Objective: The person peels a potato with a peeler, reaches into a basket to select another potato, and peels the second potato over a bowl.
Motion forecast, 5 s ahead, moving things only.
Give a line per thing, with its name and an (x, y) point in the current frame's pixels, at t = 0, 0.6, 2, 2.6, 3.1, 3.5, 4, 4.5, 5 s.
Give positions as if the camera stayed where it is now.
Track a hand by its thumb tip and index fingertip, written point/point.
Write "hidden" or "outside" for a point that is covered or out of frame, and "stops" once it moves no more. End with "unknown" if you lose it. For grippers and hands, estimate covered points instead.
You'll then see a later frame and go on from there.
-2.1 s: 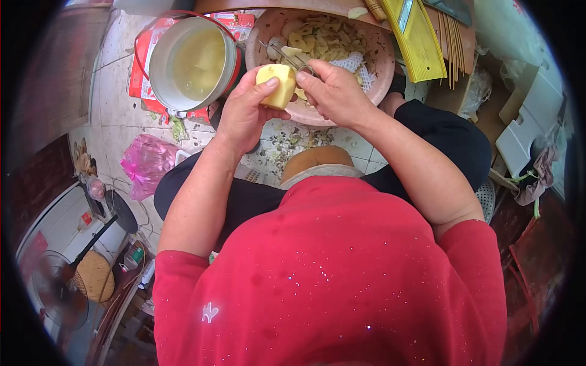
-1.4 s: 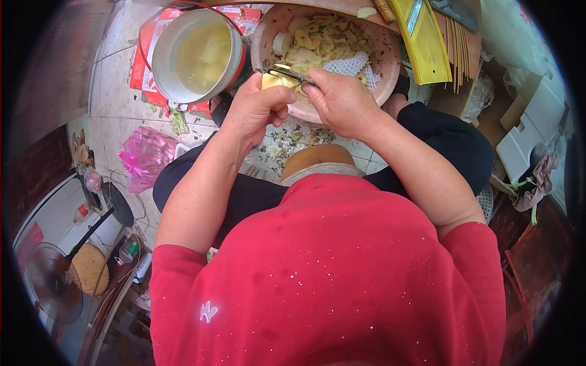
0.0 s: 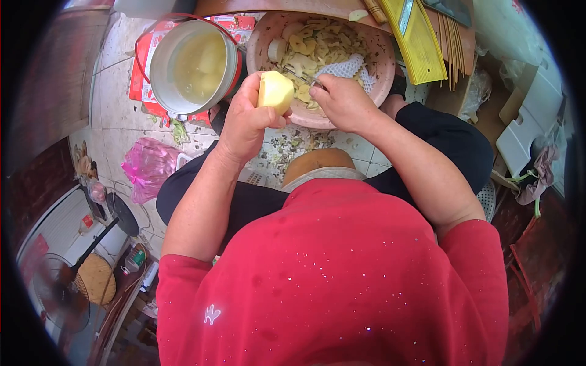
metal vegetable peeler: (306, 79) (307, 70) (299, 89) (303, 60) (297, 61) (289, 79) (297, 72) (291, 97) (287, 95)
peeled yellow potato: (276, 92) (279, 95) (283, 108) (291, 101) (277, 85) (268, 89) (266, 91) (278, 113) (274, 108)
left hand: (278, 120)/(284, 85) (274, 120)/(292, 89) (276, 133)/(295, 105) (287, 120)/(300, 85) (287, 84)/(281, 67) (286, 99)/(271, 81) (282, 103)/(266, 87) (271, 127)/(287, 103) (274, 122)/(282, 100)
right hand: (313, 91)/(322, 91) (314, 86)/(320, 87) (310, 103)/(316, 99) (314, 89)/(309, 69) (298, 104)/(296, 94) (300, 95)/(304, 92) (305, 89)/(315, 88) (308, 110)/(312, 99) (306, 109)/(309, 101)

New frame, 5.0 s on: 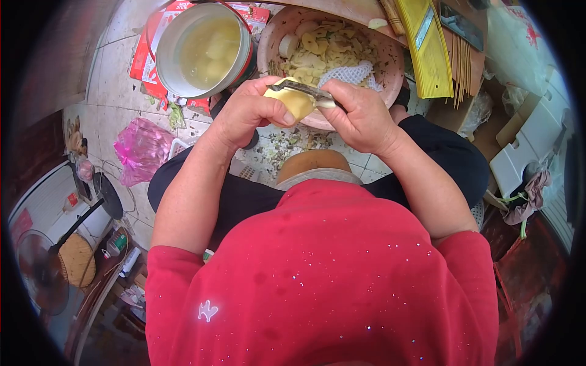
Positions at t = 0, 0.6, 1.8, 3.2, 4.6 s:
metal vegetable peeler: (305, 90) (322, 82) (338, 110) hidden (303, 124)
peeled yellow potato: (290, 101) (215, 67) hidden hidden hidden
left hand: (290, 115)/(299, 94) (225, 60)/(227, 62) (221, 208)/(218, 205) (206, 191)/(210, 194) (220, 246)/(203, 178)
right hand: (323, 107)/(325, 99) (339, 101)/(341, 93) (349, 122)/(345, 105) (318, 137)/(318, 122) (314, 142)/(310, 141)

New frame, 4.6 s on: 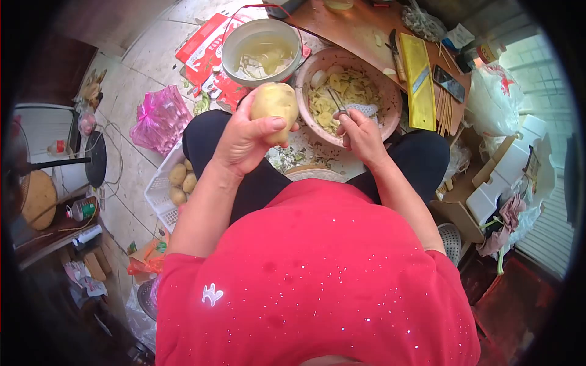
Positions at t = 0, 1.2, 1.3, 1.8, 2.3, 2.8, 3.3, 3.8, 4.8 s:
metal vegetable peeler: (338, 104) (349, 116) (341, 120) (331, 128) (340, 121) (338, 123) (337, 125) (341, 124) (326, 131)
large oblong potato: (274, 112) (316, 137) (311, 132) (312, 136) (315, 136) (314, 134) (315, 131) (315, 135) (314, 139)
left hand: (284, 122)/(281, 88) (325, 156)/(319, 122) (321, 151)/(314, 122) (319, 155)/(314, 123) (321, 153)/(315, 123) (318, 155)/(315, 122) (323, 153)/(316, 119) (320, 153)/(316, 123) (326, 149)/(315, 123)
right hand: (343, 117)/(337, 121) (350, 127)/(354, 131) (345, 129)/(348, 133) (341, 139)/(344, 142) (346, 133)/(347, 137) (345, 134)/(347, 137) (343, 136)/(348, 140) (345, 133)/(349, 139) (335, 143)/(338, 145)

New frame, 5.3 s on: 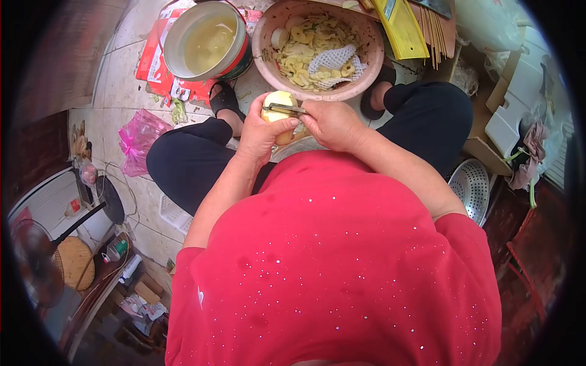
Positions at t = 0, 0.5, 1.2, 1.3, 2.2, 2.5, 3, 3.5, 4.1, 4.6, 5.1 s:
metal vegetable peeler: (287, 110) (306, 85) (289, 99) (282, 108) (304, 80) (295, 93) (294, 92) (304, 91) (310, 80) (307, 85) (311, 88)
left hand: (294, 120)/(275, 94) (293, 128)/(276, 95) (280, 115)/(270, 88) (284, 117)/(276, 91) (292, 125)/(275, 95) (292, 125)/(270, 94) (282, 109)/(278, 88) (294, 130)/(291, 106) (289, 128)/(284, 102) (285, 124)/(290, 103) (286, 126)/(285, 99)
right hand: (306, 115)/(311, 114) (314, 94)/(320, 96) (300, 112)/(307, 109) (298, 118)/(305, 116) (313, 90)/(320, 92) (306, 105)/(313, 104) (303, 106)/(309, 105) (310, 103)/(316, 104) (318, 89)/(324, 92) (316, 95)/(321, 98) (318, 98)/(325, 101)

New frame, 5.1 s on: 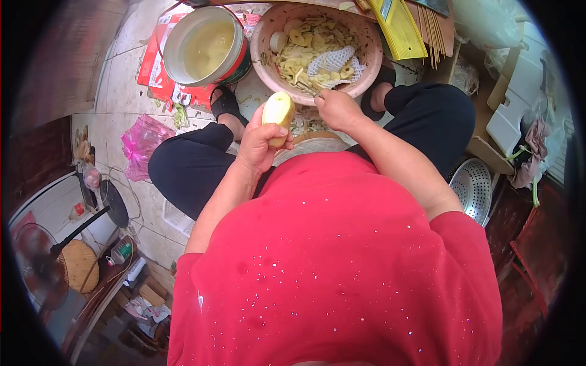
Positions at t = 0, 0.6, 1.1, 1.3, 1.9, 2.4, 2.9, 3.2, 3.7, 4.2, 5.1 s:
metal vegetable peeler: (309, 91) (298, 92) (302, 91) (287, 109) (282, 120) (292, 104) (305, 90) (282, 119) (324, 84) (285, 110) (300, 93)
large oblong potato: (278, 115) (272, 117) (273, 117) (276, 118) (278, 119) (276, 117) (275, 118) (277, 119) (281, 127) (275, 120) (275, 123)
left hand: (283, 131)/(282, 103) (281, 130)/(275, 108) (281, 131)/(275, 106) (283, 131)/(279, 107) (288, 130)/(282, 103) (286, 132)/(268, 103) (283, 126)/(271, 103) (285, 125)/(283, 107) (285, 132)/(290, 117) (280, 124)/(274, 100) (283, 122)/(279, 105)
right hand: (316, 102)/(324, 104) (311, 99)/(319, 101) (312, 101)/(319, 101) (301, 120)/(306, 118) (296, 126)/(303, 124) (307, 113)/(314, 113) (315, 102)/(321, 101) (298, 128)/(305, 124) (323, 95)/(329, 98) (300, 117)/(306, 117) (308, 103)/(315, 105)

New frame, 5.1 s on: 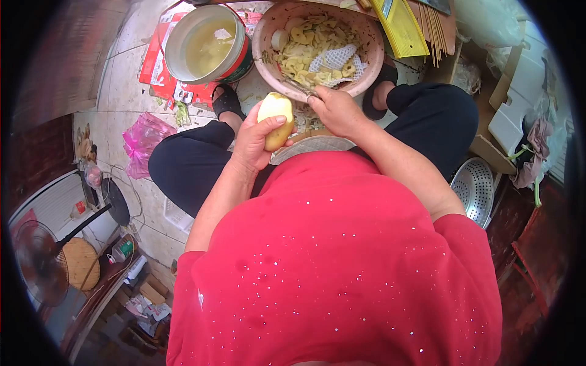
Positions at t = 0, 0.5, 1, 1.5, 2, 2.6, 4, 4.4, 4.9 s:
metal vegetable peeler: (301, 90) (302, 92) (302, 92) (291, 109) (300, 103) (295, 98) (286, 115) (292, 105) (293, 101)
left hand: (283, 118)/(280, 102) (293, 131)/(279, 104) (289, 130)/(279, 103) (300, 139)/(285, 116) (299, 142)/(284, 110) (292, 129)/(278, 95) (285, 129)/(278, 98) (282, 127)/(277, 101) (286, 127)/(280, 103)
right hand: (309, 100)/(317, 102) (314, 103)/(320, 103) (313, 105)/(320, 107) (307, 119)/(312, 117) (312, 112)/(317, 111) (310, 111)/(317, 109) (301, 124)/(308, 121) (304, 117)/(312, 115) (304, 113)/(312, 112)

